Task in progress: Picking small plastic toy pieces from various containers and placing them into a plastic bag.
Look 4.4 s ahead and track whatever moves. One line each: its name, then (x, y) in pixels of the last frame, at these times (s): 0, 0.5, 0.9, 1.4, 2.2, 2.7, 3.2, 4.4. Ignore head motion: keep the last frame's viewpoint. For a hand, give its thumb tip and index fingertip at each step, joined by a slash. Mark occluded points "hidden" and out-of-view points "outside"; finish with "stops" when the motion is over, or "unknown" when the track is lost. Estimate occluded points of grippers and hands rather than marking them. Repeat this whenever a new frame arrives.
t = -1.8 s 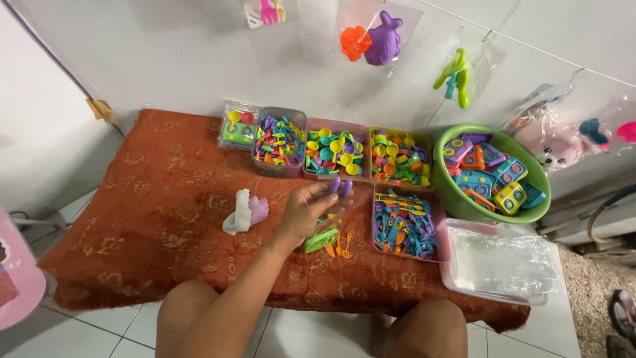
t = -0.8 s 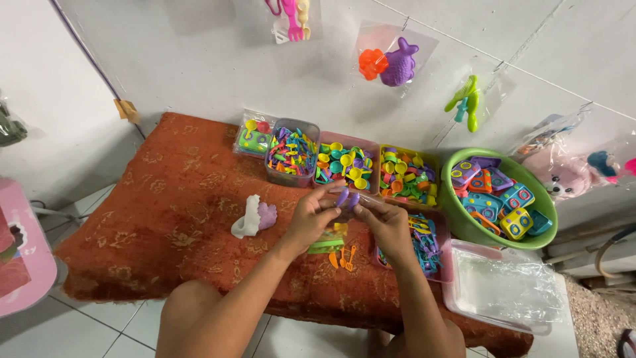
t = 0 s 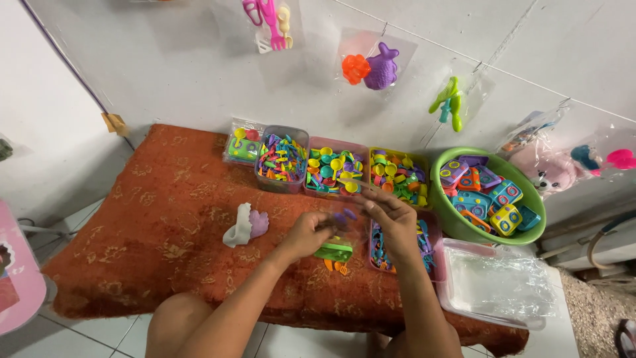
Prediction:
clear plastic bag: (343, 221) (355, 219) (359, 219) (355, 218) (349, 209) (346, 205) (342, 204) (339, 201)
green toy stove: (334, 252) (343, 252) (346, 249) (346, 244) (345, 234) (345, 233) (340, 228) (336, 224)
purple toy utensils: (344, 217) (358, 210) (352, 225) (352, 215) (345, 220) (345, 236) (339, 230) (330, 221)
left hand: (334, 232)/(341, 225) (341, 249)/(344, 238) (341, 246)/(345, 239) (344, 238)/(349, 227) (337, 226)/(344, 223) (335, 223)/(344, 215) (351, 239)/(342, 198) (342, 233)/(341, 211)
right hand: (367, 204)/(365, 192) (377, 199)/(376, 195) (370, 202)/(370, 193) (360, 208)/(365, 202) (357, 212)/(359, 206) (355, 210)/(357, 208) (353, 214)/(356, 206) (350, 214)/(351, 206)

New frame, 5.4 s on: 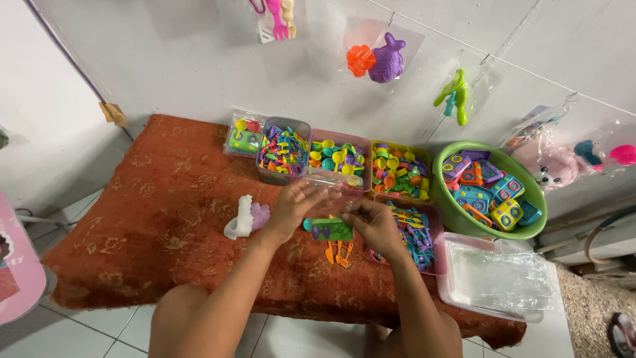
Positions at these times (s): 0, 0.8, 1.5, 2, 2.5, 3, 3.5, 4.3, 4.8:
clear plastic bag: (330, 204) (308, 193) (321, 210) (339, 227) (341, 230) (341, 231) (342, 231) (340, 228) (338, 212)
green toy stove: (331, 230) (305, 225) (308, 239) (325, 253) (328, 258) (327, 259) (327, 259) (328, 256) (328, 241)
purple toy utensils: (321, 232) (297, 231) hidden hidden hidden hidden hidden hidden hidden
orange toy utensil set: (339, 254) (334, 251) (361, 223) (397, 188) (363, 198) (360, 202) (358, 204) (345, 221) (342, 209)
left hand: (334, 191)/(333, 177) (303, 175)/(317, 167) (321, 190)/(337, 183) (348, 217)/(354, 207) (350, 224)/(357, 214) (351, 221)/(358, 214) (344, 199)/(358, 208) (343, 189)/(351, 207) (325, 181)/(336, 191)
right hand: (343, 217)/(343, 213) (342, 245)/(342, 242) (369, 216)/(368, 206) (411, 193)/(423, 187) (377, 198)/(387, 191) (373, 203)/(382, 195) (370, 203)/(378, 194) (355, 212)/(358, 195) (333, 232)/(335, 214)

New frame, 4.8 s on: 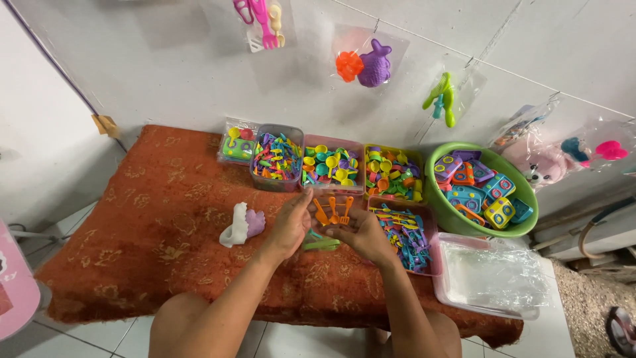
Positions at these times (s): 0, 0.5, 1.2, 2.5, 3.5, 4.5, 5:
clear plastic bag: (330, 214) (345, 209) (352, 220) (347, 222) (349, 225) (352, 215) (354, 209)
green toy stove: (321, 243) (327, 247) (338, 256) (339, 259) (340, 267) (341, 260) (346, 253)
orange toy utensil set: (333, 211) (351, 203) (353, 208) (346, 217) (350, 225) (351, 220) (350, 215)
left hand: (315, 183)/(326, 193) (342, 243)/(341, 216) (343, 247)/(347, 238) (349, 238)/(354, 237) (352, 245)/(357, 238) (350, 248)/(353, 236) (348, 247)/(352, 229)
right hand: (326, 234)/(327, 216) (337, 225)/(340, 207) (363, 202)/(360, 197) (364, 205)/(364, 199) (366, 199)/(367, 193) (375, 195)/(374, 189) (367, 198)/(368, 192)

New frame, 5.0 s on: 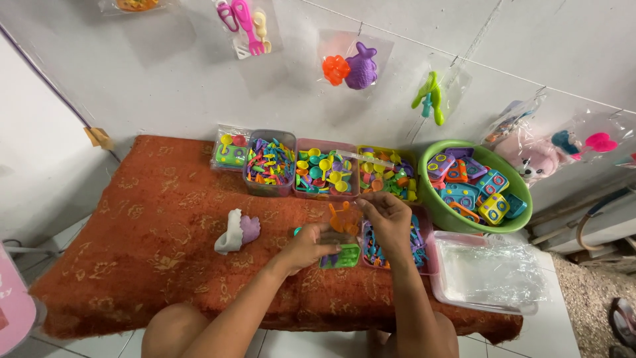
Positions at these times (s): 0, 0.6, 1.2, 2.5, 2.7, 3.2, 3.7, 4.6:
clear plastic bag: (348, 213) (346, 214) (347, 213) (347, 205) (346, 205) (346, 205) (349, 203) (343, 200)
green toy stove: (341, 257) (339, 259) (343, 257) (343, 248) (341, 244) (340, 240) stops
purple toy utensils: (329, 260) (328, 261) (332, 260) (333, 248) (332, 244) (331, 243) (328, 242) (323, 240)
orange toy utensil set: (344, 219) (344, 220) (342, 223) (343, 219) (341, 216) (340, 222) (338, 230) (337, 235)
left hand: (343, 251)/(346, 233) (342, 248)/(344, 239) (345, 251)/(344, 241) (336, 237)/(336, 238) (330, 233)/(333, 235) (329, 229)/(338, 227) (342, 247)/(341, 225) (329, 228)/(343, 215)

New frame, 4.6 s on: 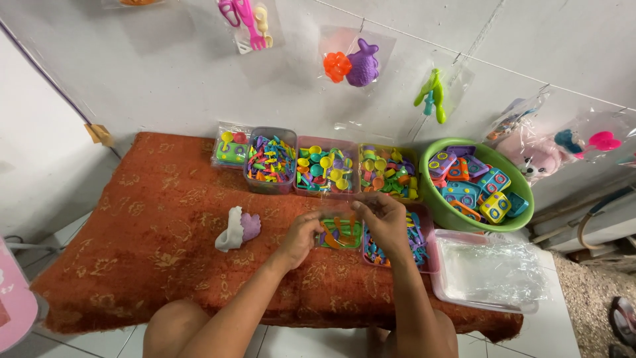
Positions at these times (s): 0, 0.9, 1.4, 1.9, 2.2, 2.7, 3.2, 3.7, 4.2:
clear plastic bag: (344, 197) (342, 194) (336, 194) (337, 192) (347, 205) (346, 206) (325, 201) (304, 206) (269, 187)
green toy stove: (339, 234) (338, 230) (334, 223) (335, 219) (338, 232) (345, 230) (322, 233) (310, 233) (275, 214)
orange toy utensil set: (338, 233) (339, 231) (335, 223) (336, 218) (340, 232) (331, 226) (322, 220) (308, 218) hidden
left hand: (330, 225)/(344, 212) (326, 216)/(333, 221) (325, 210)/(331, 211) (334, 225)/(335, 210) (333, 233)/(337, 216) (342, 231)/(327, 196) (311, 204)/(318, 198) (290, 187)/(298, 177) (265, 175)/(280, 170)
right hand: (356, 205)/(356, 200) (353, 213)/(353, 200) (339, 232)/(357, 171) (323, 228)/(359, 169) (351, 204)/(353, 193) (346, 201)/(346, 200) (326, 209)/(330, 195) (321, 227)/(325, 207) (311, 234)/(310, 219)

